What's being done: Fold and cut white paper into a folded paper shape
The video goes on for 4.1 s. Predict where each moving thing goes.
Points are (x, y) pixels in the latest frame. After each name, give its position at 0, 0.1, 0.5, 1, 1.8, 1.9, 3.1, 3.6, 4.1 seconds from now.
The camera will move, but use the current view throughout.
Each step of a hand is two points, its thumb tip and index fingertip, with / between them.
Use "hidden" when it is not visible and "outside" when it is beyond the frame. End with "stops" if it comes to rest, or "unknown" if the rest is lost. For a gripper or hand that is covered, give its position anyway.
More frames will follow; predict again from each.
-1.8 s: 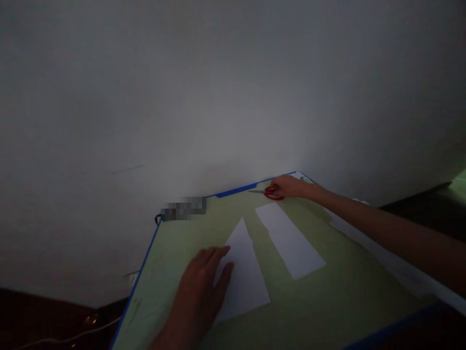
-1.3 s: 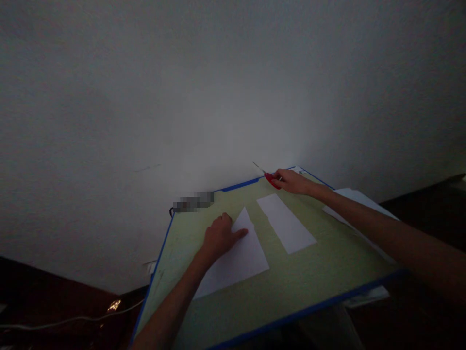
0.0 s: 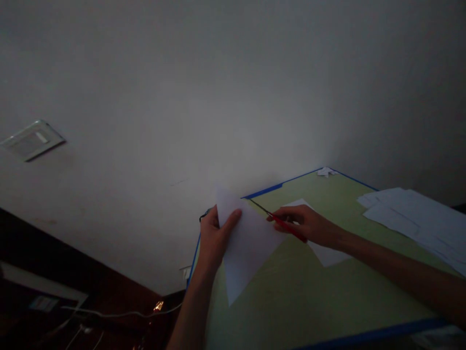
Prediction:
right hand: (272, 227)/(268, 226) (272, 228)/(267, 227) (270, 229)/(265, 226) (268, 228)/(263, 226) (269, 228)/(263, 228) (269, 228)/(263, 229) (269, 230)/(267, 234) (268, 230)/(268, 237) (269, 231)/(270, 239)

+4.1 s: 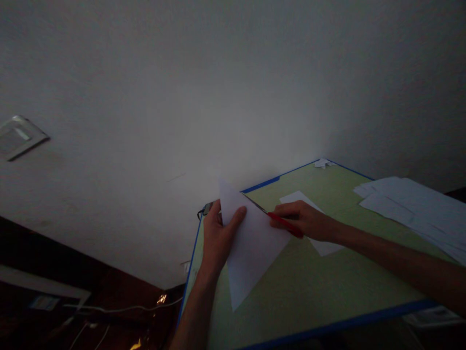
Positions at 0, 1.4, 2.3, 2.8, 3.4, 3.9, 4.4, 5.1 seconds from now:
right hand: (270, 225)/(271, 232) (269, 219)/(266, 218) (273, 223)/(270, 225) (274, 225)/(280, 232) (272, 226)/(279, 233) (271, 225)/(280, 234) (271, 226)/(277, 235) (271, 227)/(282, 235)

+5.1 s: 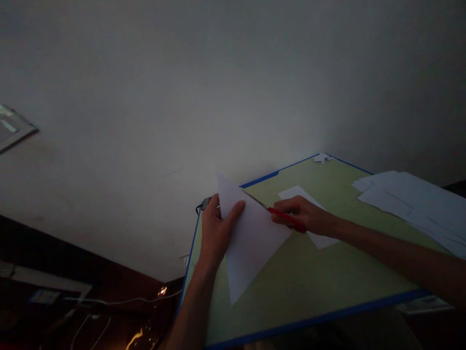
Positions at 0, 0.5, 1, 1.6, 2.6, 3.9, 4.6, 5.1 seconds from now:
red-handled scissors: (275, 212) (274, 212) (274, 213) (274, 213) (274, 213) (281, 200) (283, 193) (283, 203)
folded white paper triangle: (248, 235) (247, 236) (247, 235) (247, 236) (247, 235) (239, 227) (239, 215) (227, 208)
left hand: (244, 203)/(236, 199) (244, 203)/(235, 198) (244, 203)/(236, 198) (244, 203)/(235, 197) (244, 202)/(235, 198) (231, 197)/(223, 194) (243, 205)/(237, 201) (232, 202)/(223, 198)
right hand: (270, 221)/(281, 229) (269, 221)/(279, 230) (269, 221)/(279, 230) (269, 222)/(280, 230) (269, 222)/(276, 230) (274, 213)/(270, 208) (271, 207)/(274, 202) (275, 209)/(274, 217)

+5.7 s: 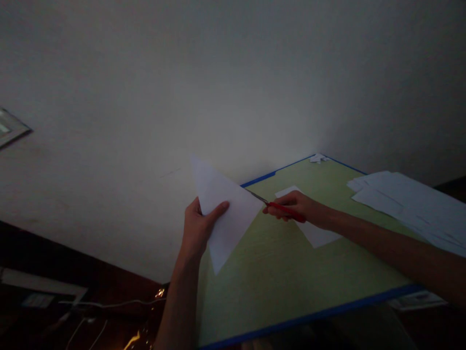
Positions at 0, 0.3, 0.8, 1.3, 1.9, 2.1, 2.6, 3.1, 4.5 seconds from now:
folded white paper triangle: (224, 210) (224, 211) (222, 210) (224, 211) (224, 211) (224, 211) (223, 211) (223, 210) (240, 222)
left hand: (228, 203)/(220, 200) (227, 204)/(220, 200) (225, 204)/(219, 199) (228, 204)/(220, 199) (227, 204)/(220, 198) (227, 204)/(219, 199) (227, 203)/(219, 198) (226, 203)/(218, 198) (245, 211)/(236, 203)
right hand: (268, 213)/(267, 216) (268, 211)/(266, 216) (268, 213)/(267, 215) (268, 212)/(266, 216) (267, 211)/(266, 218) (268, 212)/(266, 218) (267, 213)/(266, 219) (267, 212)/(266, 219) (266, 201)/(271, 212)

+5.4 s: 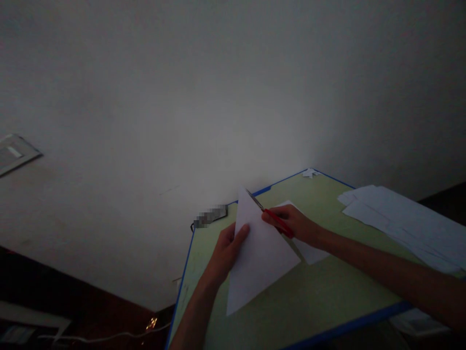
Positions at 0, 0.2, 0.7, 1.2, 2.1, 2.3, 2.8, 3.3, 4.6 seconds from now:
right hand: (262, 217)/(273, 229) (263, 218)/(275, 229) (262, 218)/(273, 230) (262, 218)/(275, 231) (260, 220)/(274, 232) (260, 220)/(275, 232) (260, 222)/(276, 232) (264, 213)/(265, 222) (264, 219)/(278, 236)

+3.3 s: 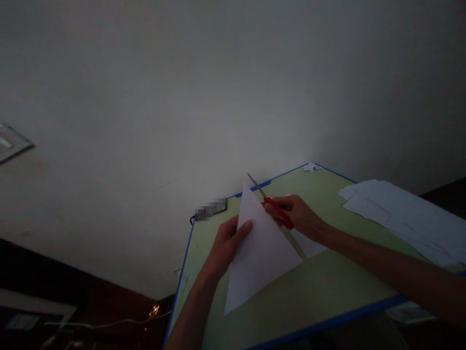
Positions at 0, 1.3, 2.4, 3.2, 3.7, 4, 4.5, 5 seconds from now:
red-handled scissors: (270, 202) (271, 212) stops
folded white paper triangle: (257, 251) (255, 255) (257, 261) stops
left hand: (253, 223)/(256, 223) (246, 216)/(248, 220) (250, 219)/(253, 223) stops
right hand: (263, 207)/(264, 216) (263, 213)/(278, 230) (262, 214)/(275, 228) stops

